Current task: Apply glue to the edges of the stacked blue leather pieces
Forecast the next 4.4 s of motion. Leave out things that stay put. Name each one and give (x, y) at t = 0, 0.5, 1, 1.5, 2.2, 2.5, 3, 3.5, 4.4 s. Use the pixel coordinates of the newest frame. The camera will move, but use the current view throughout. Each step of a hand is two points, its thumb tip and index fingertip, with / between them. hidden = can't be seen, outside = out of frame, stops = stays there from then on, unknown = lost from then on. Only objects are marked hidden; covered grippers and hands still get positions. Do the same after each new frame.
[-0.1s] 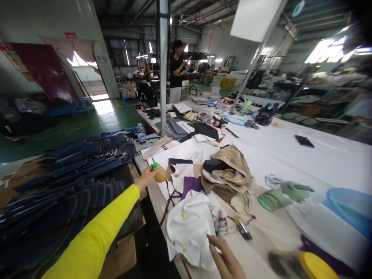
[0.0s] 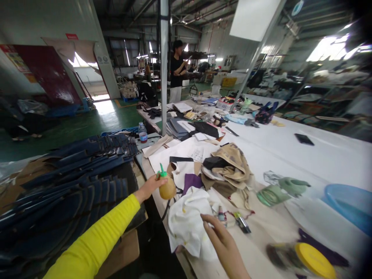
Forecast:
glue squeeze bottle with green nozzle: (167, 186) outside outside outside outside outside outside outside outside
left hand: (167, 180)/(168, 177) outside outside outside outside outside outside outside outside
right hand: (205, 226)/(200, 217) (192, 278)/(182, 249) outside outside outside outside outside outside outside

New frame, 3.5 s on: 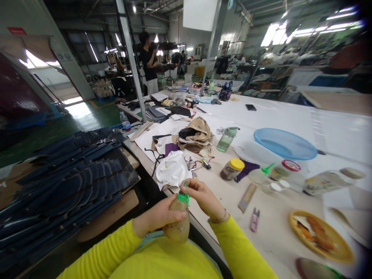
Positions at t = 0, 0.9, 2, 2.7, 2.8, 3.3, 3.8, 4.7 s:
glue squeeze bottle with green nozzle: (178, 219) (177, 202) (183, 219) (176, 209) (173, 211) (178, 207) (177, 197) (178, 196)
left hand: (187, 216)/(188, 202) (184, 206)/(180, 194) (189, 213)/(189, 203) (184, 207)/(183, 190) (182, 206)/(184, 190) (185, 205)/(181, 198) (184, 197)/(182, 190) (185, 201)/(183, 192)
right hand: (182, 188)/(181, 189) (180, 184)/(180, 180) (187, 175)/(184, 182) (178, 187)/(177, 186) (178, 187)/(177, 186) (183, 177)/(181, 188) (183, 181)/(183, 183) (187, 179)/(184, 182)

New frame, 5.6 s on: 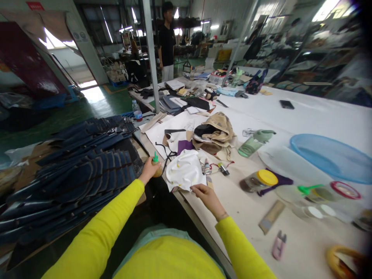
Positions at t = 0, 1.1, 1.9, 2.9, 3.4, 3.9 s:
glue squeeze bottle with green nozzle: (156, 167) (159, 148) stops
stained white rag: (185, 170) (185, 168) (184, 168) (186, 166) (186, 170) (184, 154)
left hand: (161, 163)/(157, 159) (171, 184)/(171, 188) (173, 178)/(175, 182) (182, 188)/(183, 186) (176, 183)/(176, 185) (173, 158)/(174, 155)
right hand: (193, 187)/(192, 190) (174, 180)/(173, 172) (174, 186)/(176, 172) (179, 189)/(178, 170) (221, 161)/(215, 167) (200, 156)/(200, 150)

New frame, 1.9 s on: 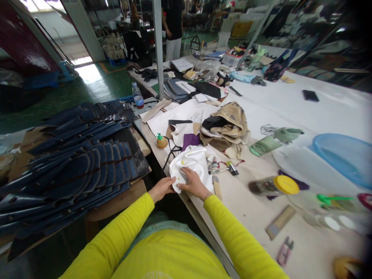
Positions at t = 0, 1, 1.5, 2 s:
stained white rag: (191, 167) (192, 164) (191, 169) (190, 151)
left hand: (178, 178)/(179, 181) (187, 189)/(187, 185) (180, 182)/(180, 183) (179, 156)/(180, 152)
right hand: (178, 185)/(181, 169) (183, 190)/(184, 169) (238, 166)/(229, 171) (212, 156)/(212, 149)

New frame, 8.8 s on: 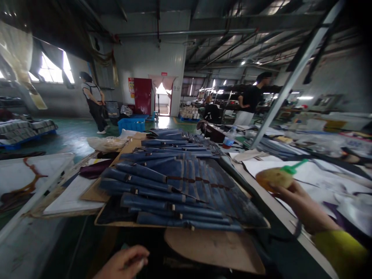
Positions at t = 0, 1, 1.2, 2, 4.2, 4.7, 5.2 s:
glue squeeze bottle with green nozzle: (276, 178) (245, 192) (233, 171) (203, 150) hidden (196, 157) (196, 162)
right hand: (271, 184)/(267, 174) (252, 194)/(251, 172) (236, 161)/(226, 156) (195, 148)/(201, 140) unknown

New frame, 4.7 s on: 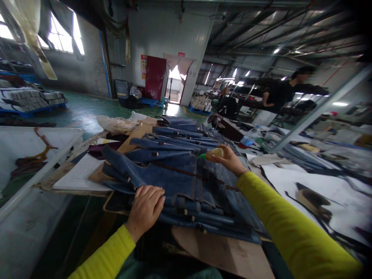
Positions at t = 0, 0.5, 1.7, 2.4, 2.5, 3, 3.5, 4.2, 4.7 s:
glue squeeze bottle with green nozzle: (215, 154) (214, 160) (216, 167) (217, 175) (217, 176) (219, 185) (220, 186) (215, 177) (215, 173)
right hand: (213, 155)/(216, 147) (212, 159)/(214, 151) (216, 160)/(214, 156) (217, 169)/(213, 161) (218, 170)/(214, 162) (221, 179)/(215, 167) (223, 183)/(217, 169) (216, 176)/(214, 163) (216, 177)/(216, 164)

